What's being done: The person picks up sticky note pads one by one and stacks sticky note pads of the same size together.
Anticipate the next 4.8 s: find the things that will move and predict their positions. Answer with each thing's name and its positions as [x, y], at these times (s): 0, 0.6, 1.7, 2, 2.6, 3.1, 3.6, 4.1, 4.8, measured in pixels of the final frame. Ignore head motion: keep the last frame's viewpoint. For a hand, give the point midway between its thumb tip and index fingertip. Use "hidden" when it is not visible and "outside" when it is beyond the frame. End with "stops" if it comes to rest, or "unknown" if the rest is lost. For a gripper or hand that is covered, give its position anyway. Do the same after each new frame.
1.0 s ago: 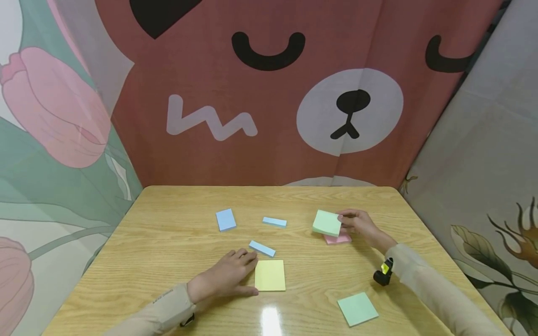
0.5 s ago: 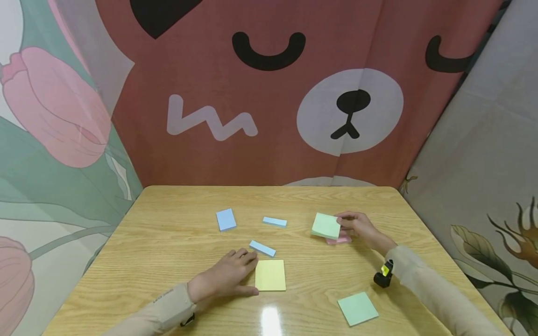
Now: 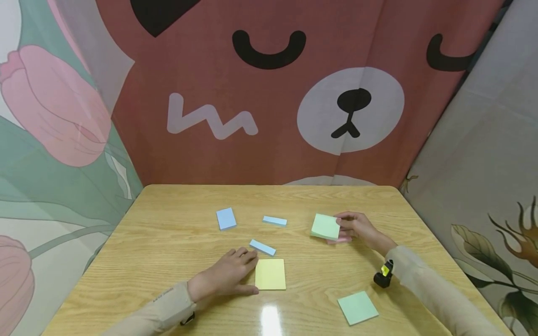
thick light green square sticky note pad: [325, 227] [325, 231] [324, 234] [324, 234] [321, 237] [317, 239] [316, 242] [313, 245] [311, 248]
right hand: [339, 219] [337, 223] [336, 226] [336, 226] [332, 228] [329, 230] [327, 232] [324, 234] [322, 239]

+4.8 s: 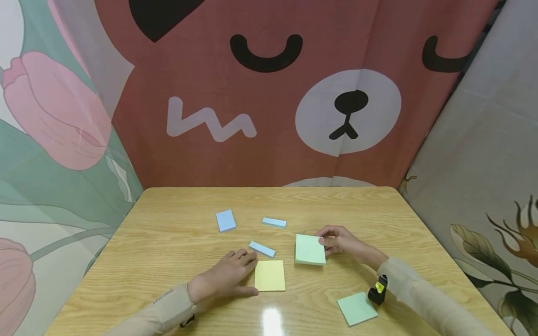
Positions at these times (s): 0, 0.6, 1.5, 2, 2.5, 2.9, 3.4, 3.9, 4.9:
thick light green square sticky note pad: [310, 249] [306, 254] [299, 262] [294, 265] [290, 269] [289, 270] [287, 273] [284, 272] [278, 273]
right hand: [320, 239] [316, 244] [308, 250] [303, 253] [299, 256] [298, 258] [295, 259] [293, 259] [290, 274]

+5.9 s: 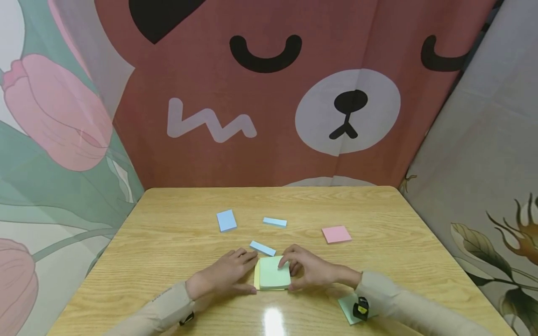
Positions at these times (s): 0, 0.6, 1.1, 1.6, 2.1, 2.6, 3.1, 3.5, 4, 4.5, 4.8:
left hand: [260, 275] [258, 274] [257, 274] [257, 275] [256, 276] [257, 276] [256, 276] [254, 274] [250, 275] [247, 272] [248, 267]
right hand: [286, 279] [283, 281] [282, 281] [279, 276] [279, 276] [280, 277] [285, 272] [290, 266] [297, 256] stops

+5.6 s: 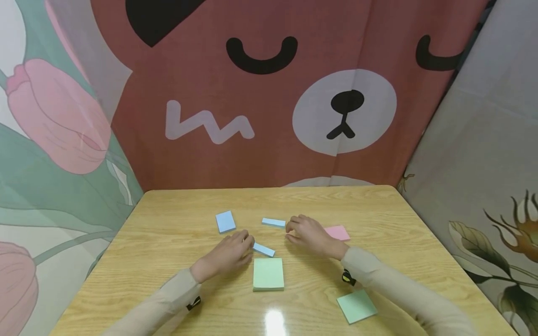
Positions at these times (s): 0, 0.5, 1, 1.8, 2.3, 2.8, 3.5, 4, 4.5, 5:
right hand: [288, 236] [283, 227] [279, 226] [279, 229] [280, 230] [280, 228] [280, 224] [278, 221] stops

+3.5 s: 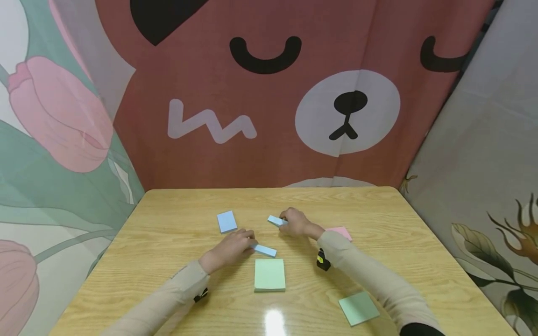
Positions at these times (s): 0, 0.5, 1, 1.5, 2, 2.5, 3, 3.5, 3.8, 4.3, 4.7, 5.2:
narrow light blue sticky note pad: [278, 221] [278, 222] [277, 225] [279, 225] [279, 224] [280, 223] [282, 225] [283, 228] [283, 231] [284, 236] [285, 240] [286, 245]
right hand: [282, 224] [280, 222] [279, 222] [279, 218] [280, 218] [281, 217] [283, 219] [284, 221] [285, 224] [285, 228] [286, 232] [287, 237]

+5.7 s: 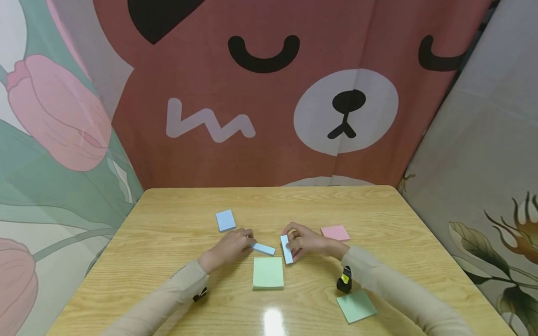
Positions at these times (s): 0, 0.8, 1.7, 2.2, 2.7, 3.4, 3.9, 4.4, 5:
narrow light blue sticky note pad: [287, 249] [290, 260] [292, 267] stops
right hand: [287, 241] [291, 252] [292, 258] [294, 260] [296, 261] [294, 261] [294, 259] [297, 266] [298, 270]

